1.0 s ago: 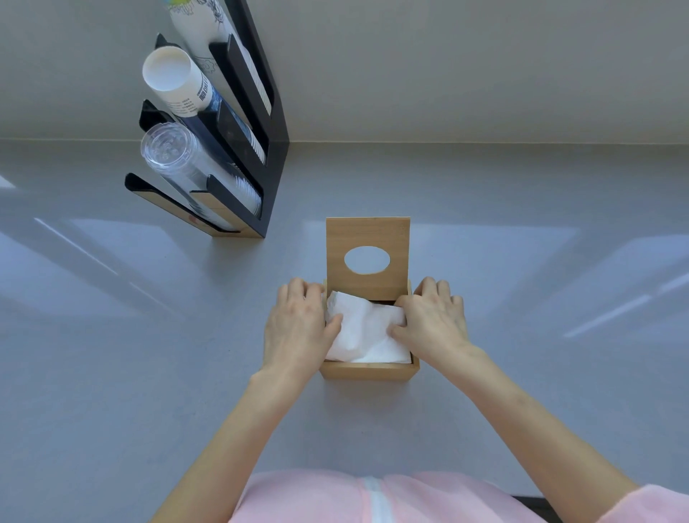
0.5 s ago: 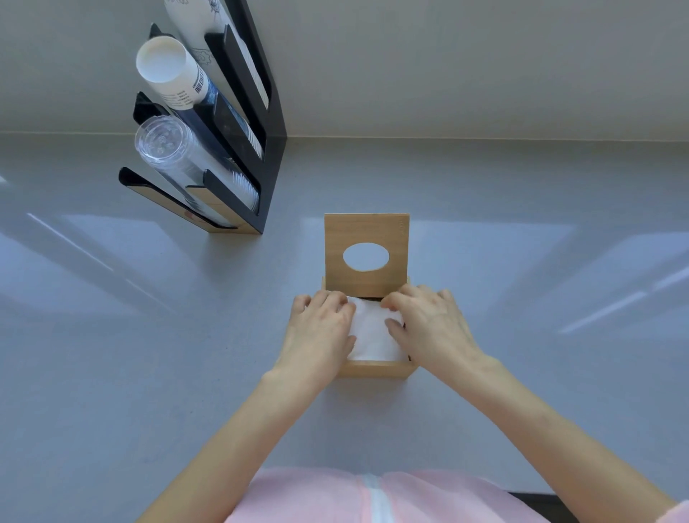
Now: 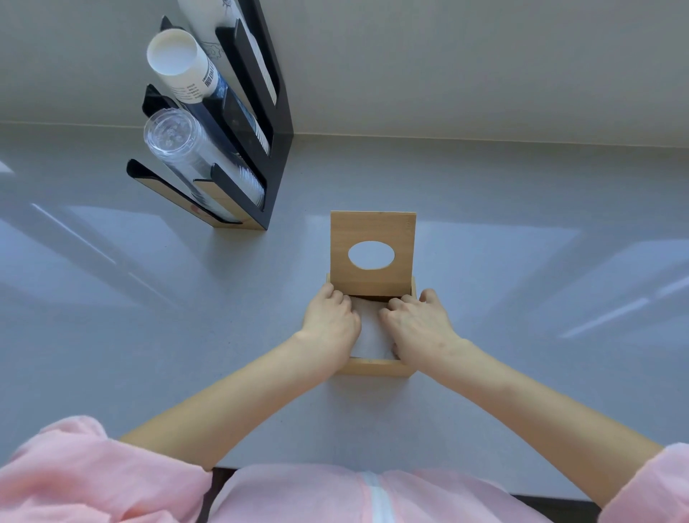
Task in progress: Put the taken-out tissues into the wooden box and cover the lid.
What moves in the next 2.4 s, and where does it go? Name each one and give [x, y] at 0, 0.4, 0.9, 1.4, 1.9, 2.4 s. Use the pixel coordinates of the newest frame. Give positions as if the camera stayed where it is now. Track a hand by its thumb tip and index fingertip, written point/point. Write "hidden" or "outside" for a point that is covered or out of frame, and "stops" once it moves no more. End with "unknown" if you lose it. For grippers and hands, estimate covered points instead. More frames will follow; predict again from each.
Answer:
left hand: [339, 325]/[346, 309] [339, 326]/[347, 321] [346, 296]/[353, 279] [336, 244]/[334, 236] [338, 240]/[341, 239] [346, 334]/[339, 290]
right hand: [398, 332]/[386, 320] [402, 314]/[381, 306] [402, 298]/[389, 302] [406, 240]/[402, 222] [420, 244]/[419, 234] [416, 328]/[405, 299]

